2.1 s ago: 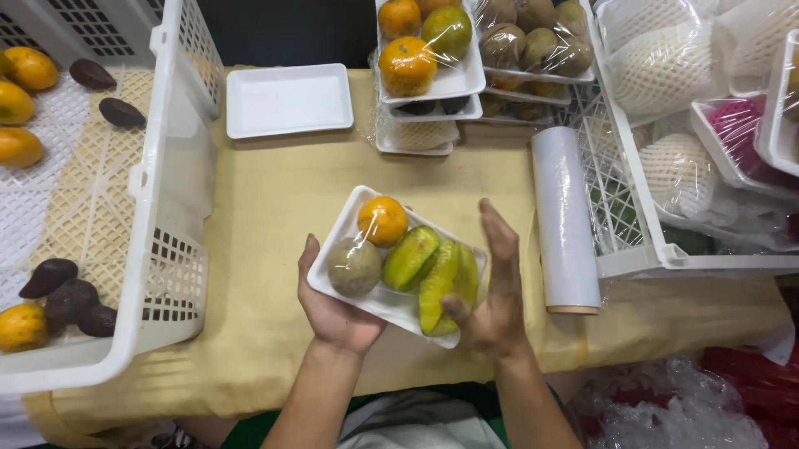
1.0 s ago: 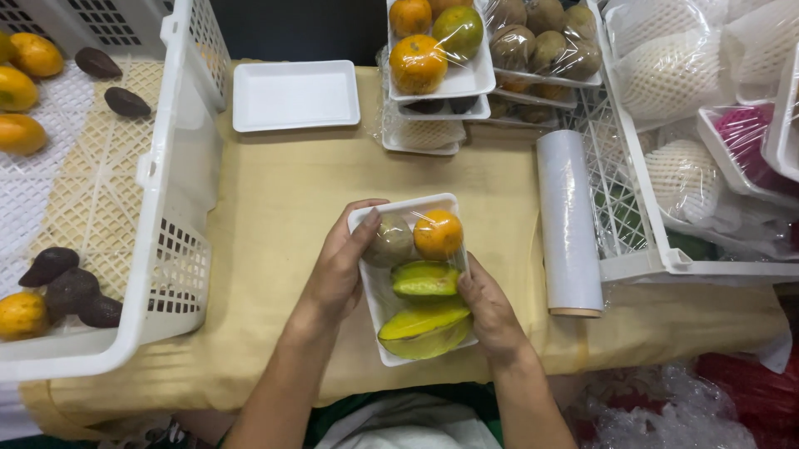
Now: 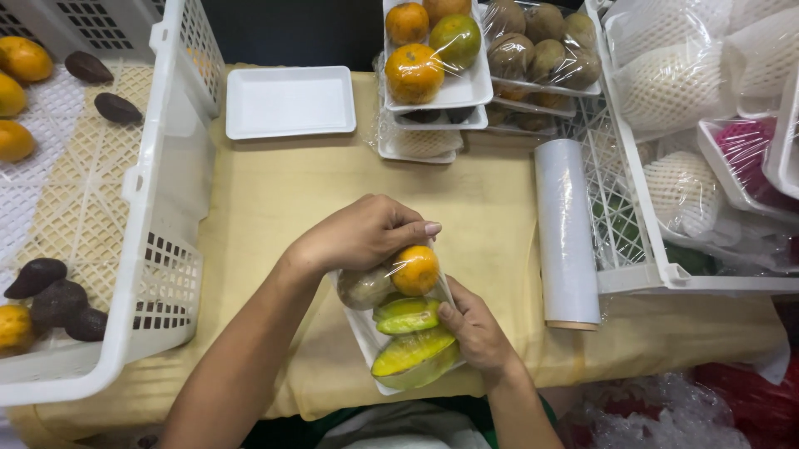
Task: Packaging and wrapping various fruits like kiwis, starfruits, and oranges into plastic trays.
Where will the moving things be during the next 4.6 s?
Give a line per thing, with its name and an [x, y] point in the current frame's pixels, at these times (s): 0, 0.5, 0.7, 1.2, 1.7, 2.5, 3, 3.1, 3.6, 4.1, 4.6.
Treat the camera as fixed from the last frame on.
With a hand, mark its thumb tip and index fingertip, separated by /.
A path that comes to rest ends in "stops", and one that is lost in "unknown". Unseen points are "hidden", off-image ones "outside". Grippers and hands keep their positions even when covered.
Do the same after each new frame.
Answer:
wrapped tray of starfruit, kiwi and orange: [402, 312] [427, 290] [424, 299] [443, 278] [464, 229] outside outside outside [575, 6] [565, 7] [565, 7]
left hand: [440, 227]/[423, 257] [363, 240]/[379, 208] [369, 253]/[380, 230] [381, 290]/[414, 264] [374, 229]/[411, 207] outside outside outside outside [407, 20]/[387, 24] [276, 84]/[251, 72]
right hand: [441, 306]/[414, 282] [466, 287]/[457, 240] [472, 279]/[449, 245] [491, 267]/[468, 242] [524, 254]/[519, 205] outside/[619, 0] [590, 16]/[599, 29] [587, 20]/[596, 30] [584, 27]/[590, 46] [495, 73]/[501, 71] [425, 139]/[426, 130]

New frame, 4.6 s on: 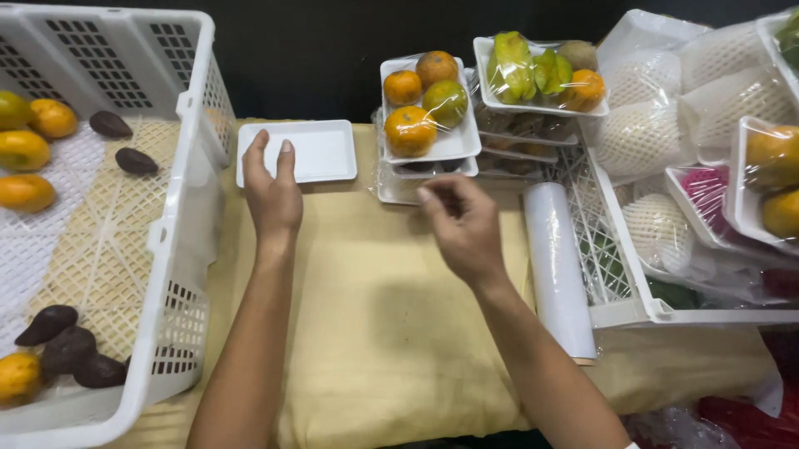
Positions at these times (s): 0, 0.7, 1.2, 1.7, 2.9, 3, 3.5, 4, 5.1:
white foam tray: [300, 152] [291, 152] [290, 140] [314, 195] [387, 282] stops
dark teardrop-shaped snake fruit: [47, 324] [47, 324] [47, 324] [47, 324] [47, 324] [47, 324] [47, 324] [47, 324] [120, 228]
left hand: [287, 144]/[264, 132] [250, 175]/[223, 165] [258, 171]/[232, 155] [257, 254]/[235, 228] [324, 307]/[321, 291] [325, 308]/[324, 293] [339, 344]/[320, 307] [28, 277]/[27, 235] [118, 236]/[96, 200]
right hand: [423, 192]/[423, 184] [327, 187]/[345, 165] [334, 190]/[348, 163] [377, 255]/[384, 219] [456, 308]/[453, 298] [453, 310]/[451, 301] [454, 311]/[456, 294] [458, 315]/[462, 295] [362, 296]/[366, 248]

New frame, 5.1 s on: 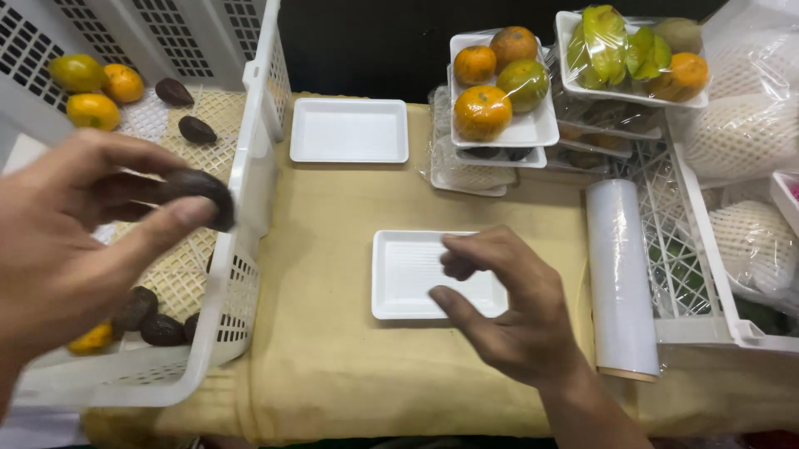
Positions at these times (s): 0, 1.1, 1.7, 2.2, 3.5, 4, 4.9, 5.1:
dark teardrop-shaped snake fruit: [200, 200] [393, 257] stops
dark brown snake fruit: [135, 308] [135, 308] [141, 302] [100, 169] [402, 285] [398, 290] stops
dark brown snake fruit: [162, 329] [162, 329] [162, 329] [162, 329] [162, 329] [170, 327] [186, 139] [254, 155]
left hand: [200, 208]/[180, 169] [158, 293]/[162, 261] [143, 317]/[159, 295] [99, 180]/[61, 135] [162, 304]/[171, 273] [162, 345]/[195, 332] [162, 162]/[184, 110] [235, 166]/[246, 120]
right hand: [435, 289]/[445, 240] [392, 262]/[394, 244] [407, 251]/[410, 225] [422, 222]/[424, 194] [403, 308]/[401, 271] [404, 312]/[402, 269] [315, 220]/[309, 151] [258, 194]/[233, 117]

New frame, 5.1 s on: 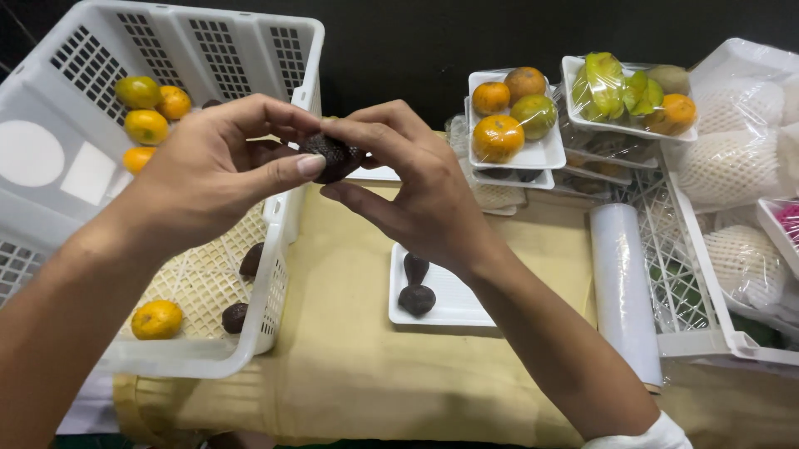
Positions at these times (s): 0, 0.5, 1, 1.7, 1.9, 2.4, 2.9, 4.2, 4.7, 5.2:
dark brown snake fruit: [330, 156] [455, 244] [440, 270] stops
dark brown snake fruit: [235, 318] [235, 318] [237, 316] [220, 280] [200, 195] [325, 166] [458, 245] hidden hidden [452, 262]
dark brown snake fruit: [252, 261] [252, 261] [252, 261] [252, 261] [252, 261] [252, 261] [252, 261] [202, 174] [379, 188] [492, 250]
left hand: [314, 164]/[321, 130] [230, 209]/[229, 207] [225, 338]/[258, 313] [217, 276]/[216, 271] [178, 195]/[189, 185] [292, 175]/[280, 164] [238, 235]/[228, 224] [195, 186]/[181, 168] [348, 205]/[336, 168] [248, 184]/[230, 166]
right hand: [329, 188]/[325, 124] [445, 263]/[452, 234] [433, 285]/[440, 263] [446, 245]/[454, 217] [420, 207]/[428, 169] [320, 197]/[321, 135] [458, 256]/[461, 236] [384, 199]/[387, 157] [377, 220]/[377, 154] [484, 264]/[495, 237]

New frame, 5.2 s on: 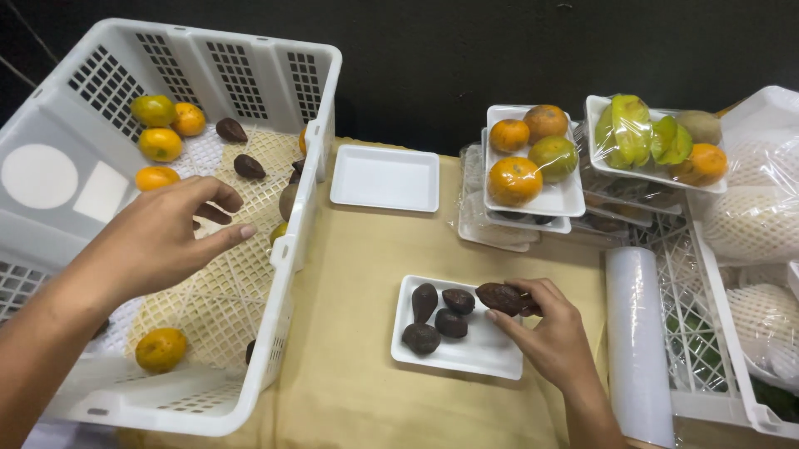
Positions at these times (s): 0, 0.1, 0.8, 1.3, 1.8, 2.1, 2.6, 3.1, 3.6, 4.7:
dark brown snake fruit: [248, 167] [248, 167] [248, 167] [248, 167] [248, 167] [248, 167] [255, 168] [248, 167] [344, 163] [491, 325]
left hand: [253, 231]/[236, 208] [246, 227]/[228, 209] [276, 291]/[274, 263] [285, 307]/[309, 273] [258, 240]/[279, 204] [280, 256]/[283, 227] [250, 194]/[258, 167] [241, 181]/[251, 164] [348, 179]/[348, 136] [233, 119]/[209, 98]
right hand: [491, 314]/[505, 286] [489, 321]/[501, 297] [489, 325]/[502, 295] [496, 322]/[510, 290] [492, 324]/[504, 294] [493, 324]/[506, 296] [494, 325]/[506, 299] [512, 304]/[527, 272] [371, 177]/[378, 115] [487, 343]/[496, 319]

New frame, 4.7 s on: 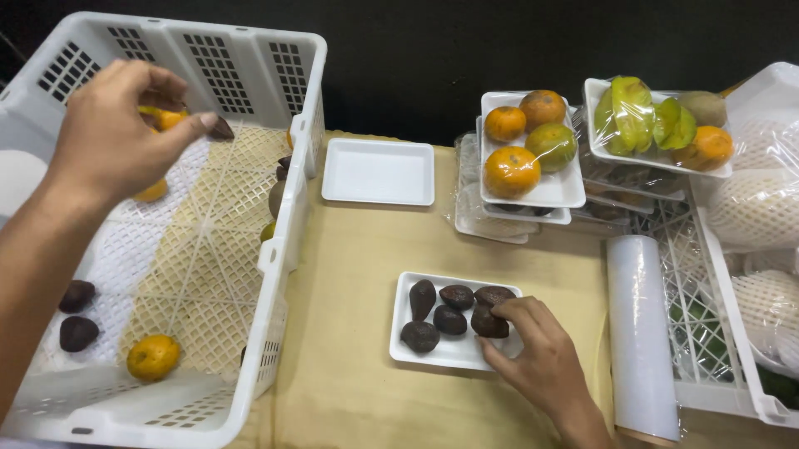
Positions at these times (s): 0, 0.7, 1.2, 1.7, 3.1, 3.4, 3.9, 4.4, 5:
dark brown snake fruit: [220, 128] [220, 120] [212, 163] [276, 162] [475, 347] [474, 346] [485, 348] stops
dark brown snake fruit: [76, 296] [76, 296] [76, 296] [76, 296] [76, 296] [59, 324] [70, 314] [148, 368] [506, 292]
left hand: [209, 117]/[183, 95] [227, 125]/[216, 101] [220, 162]/[218, 149] [290, 190]/[291, 148] [88, 272]/[82, 243] [81, 314]/[96, 271] [64, 328]/[71, 311] [118, 398]/[104, 300] [481, 336]/[476, 279]
right hand: [485, 339]/[494, 314] [478, 342]/[492, 316] [494, 304]/[512, 278] [407, 262]/[428, 212] [485, 365]/[484, 332] [485, 365]/[484, 329] [519, 315]/[523, 285] [478, 308]/[481, 257] [500, 318]/[504, 275]

